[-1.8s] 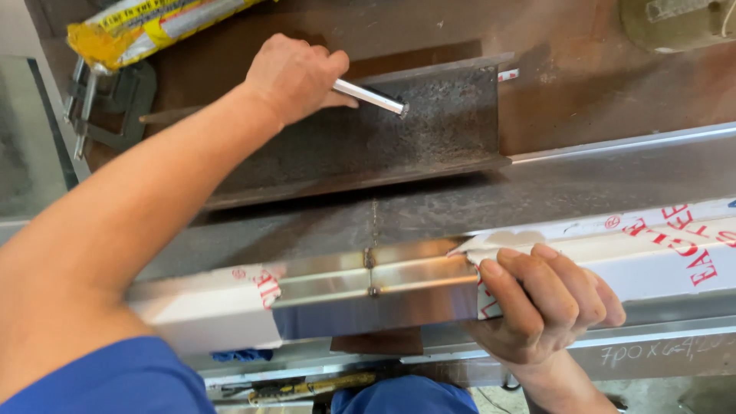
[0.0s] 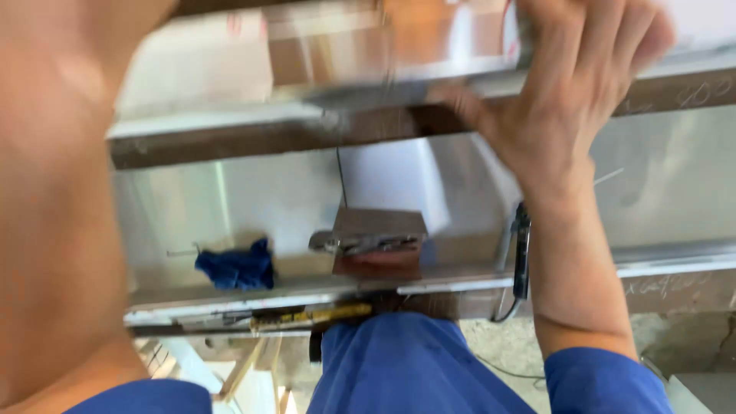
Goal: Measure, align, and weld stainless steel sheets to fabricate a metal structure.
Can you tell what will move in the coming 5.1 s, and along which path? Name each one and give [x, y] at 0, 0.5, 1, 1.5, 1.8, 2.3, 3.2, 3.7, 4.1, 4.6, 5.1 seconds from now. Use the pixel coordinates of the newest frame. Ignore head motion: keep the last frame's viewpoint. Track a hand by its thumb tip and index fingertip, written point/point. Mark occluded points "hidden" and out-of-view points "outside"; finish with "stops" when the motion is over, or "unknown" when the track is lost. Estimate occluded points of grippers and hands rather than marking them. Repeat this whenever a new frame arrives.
steel chisel: hidden [294, 245] [281, 311] [336, 312] [366, 314] [366, 313] [347, 286] [355, 291] [352, 289] [346, 289] [354, 291]
brown steel beam offcut with locking pliers: [377, 241] [377, 241] [377, 241] [347, 301] [337, 284] [324, 250] hidden hidden hidden [324, 243] [324, 243]
yellow-handled hammer: [316, 314] [316, 314] [316, 314] [316, 314] [316, 314] [316, 314] [316, 314] [340, 353] [412, 381] [350, 340] [333, 320]

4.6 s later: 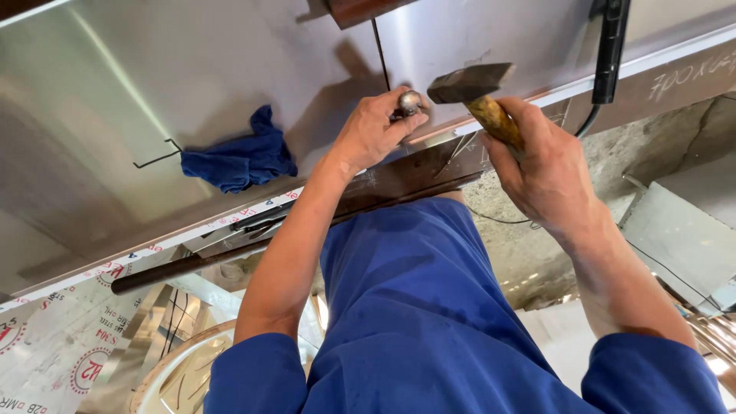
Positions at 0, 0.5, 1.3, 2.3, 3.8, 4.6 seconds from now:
steel chisel: [407, 108] [413, 114] [410, 118] [411, 118] [357, 125] [363, 120]
yellow-handled hammer: [497, 121] [468, 106] [460, 113] [470, 124] [531, 26] [548, 46]
left hand: [424, 118]/[421, 107] [429, 126]/[428, 108] [428, 126]/[427, 104] [426, 126]/[429, 102] [403, 130]/[385, 119] [401, 119]/[385, 108]
right hand: [485, 141]/[501, 104] [472, 139]/[480, 88] [472, 151]/[478, 95] [476, 156]/[488, 101] [534, 60]/[549, 12] [417, 97]/[435, 83]

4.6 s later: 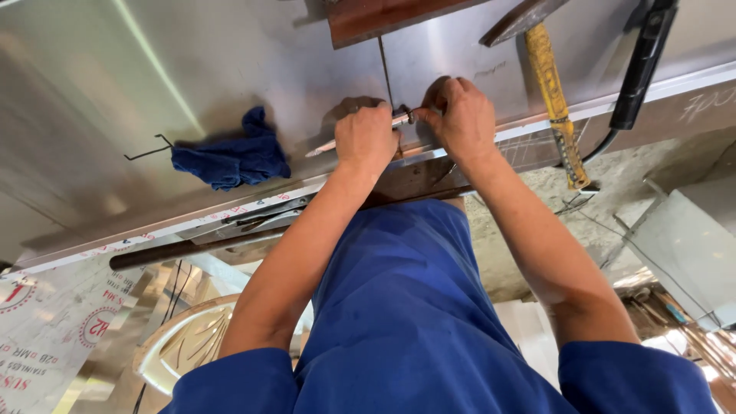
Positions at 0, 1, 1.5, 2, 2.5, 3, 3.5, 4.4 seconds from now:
steel chisel: [359, 133] [372, 137] [416, 131] [389, 138] [386, 144] [386, 144] [375, 152] [374, 150]
yellow-handled hammer: [549, 80] [549, 80] [557, 66] [511, 166] [441, 210] [431, 194] [439, 189] [445, 194]
left hand: [398, 136]/[382, 124] [410, 138]/[401, 122] [424, 143]/[432, 135] [428, 127]/[438, 107] [424, 98]/[404, 122] [414, 94]/[407, 122] [396, 99]/[386, 131] [406, 91]/[400, 114]
right hand: [414, 117]/[434, 104] [455, 111]/[476, 104] [547, 100]/[568, 92] [502, 178]/[514, 191] [433, 222]/[443, 231] [427, 205]/[443, 208] [430, 204]/[459, 201] [429, 216]/[461, 205]

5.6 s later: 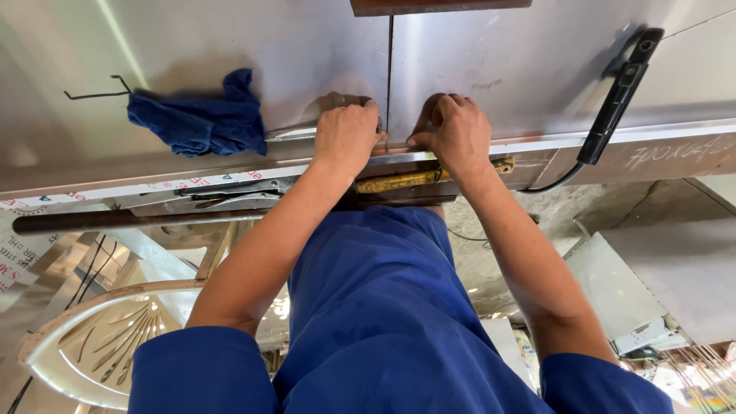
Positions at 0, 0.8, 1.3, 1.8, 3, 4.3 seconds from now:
brown steel beam offcut with locking pliers: [439, 6] [439, 6] [439, 6] [439, 6] [439, 6] outside
black welding electrode holder: [620, 97] [620, 97] [613, 81] [612, 186] [634, 202] [678, 132]
left hand: [383, 138]/[365, 121] [379, 138]/[361, 103] [388, 116]/[407, 77] [377, 137]/[404, 68] [400, 156]/[391, 144] [451, 19]/outside
right hand: [411, 145]/[436, 122] [417, 146]/[442, 126] [580, 115]/[609, 109] [580, 202]/[612, 199] [604, 222]/[653, 215] outside

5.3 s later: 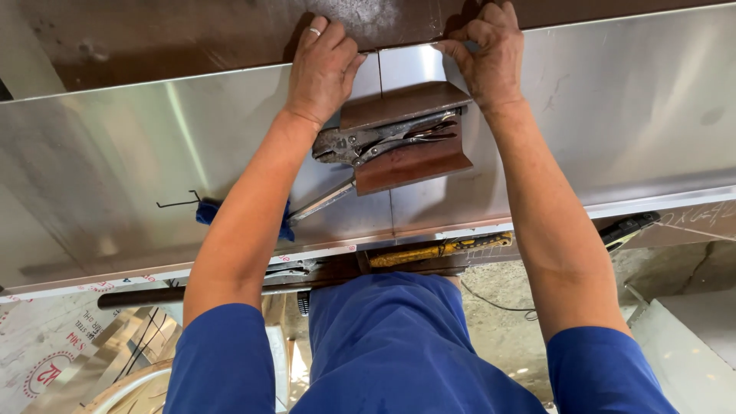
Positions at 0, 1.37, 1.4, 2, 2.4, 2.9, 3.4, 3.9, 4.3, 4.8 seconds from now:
left hand: [361, 58]/[348, 61] [382, 78]/[352, 61] [382, 78]/[352, 62] [322, 84]/[280, 80] [289, 74]/[252, 74] [295, 65]/[259, 61] [316, 69]/[358, 74] [337, 62]/[379, 64] [345, 69]/[387, 60] [341, 71]/[383, 66]
right hand: [440, 51]/[455, 39] [439, 53]/[453, 51] [438, 53]/[452, 51] [436, 53]/[452, 50] [436, 53]/[454, 50] [439, 53]/[452, 51] [441, 58]/[453, 54] [440, 55]/[450, 52] [444, 59]/[451, 52] [441, 62]/[451, 60]

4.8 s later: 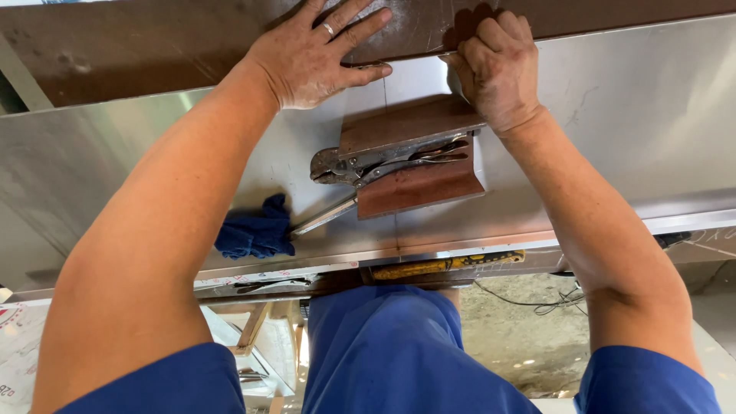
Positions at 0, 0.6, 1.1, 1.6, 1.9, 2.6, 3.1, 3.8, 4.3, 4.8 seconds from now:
black welding electrode holder: [672, 239] [672, 239] [672, 239] [672, 239] [672, 239] [672, 239] [664, 247] [663, 318] [476, 279] [440, 239]
left hand: [342, 76]/[389, 68] [370, 79]/[414, 56] [380, 86]/[413, 63] [386, 77]/[409, 62] [378, 77]/[410, 62] [384, 72]/[410, 65] [410, 82]/[434, 72] [394, 86]/[412, 68] [393, 87]/[411, 74] [389, 88]/[408, 75]
right hand: [454, 63]/[465, 61] [462, 55]/[470, 52] [460, 60]/[470, 56] [416, 151]/[434, 113] [418, 106]/[450, 97] [458, 88]/[488, 77] [624, 253]/[625, 263] [645, 317]/[671, 315] [477, 316]/[500, 273] [444, 276]/[462, 223]

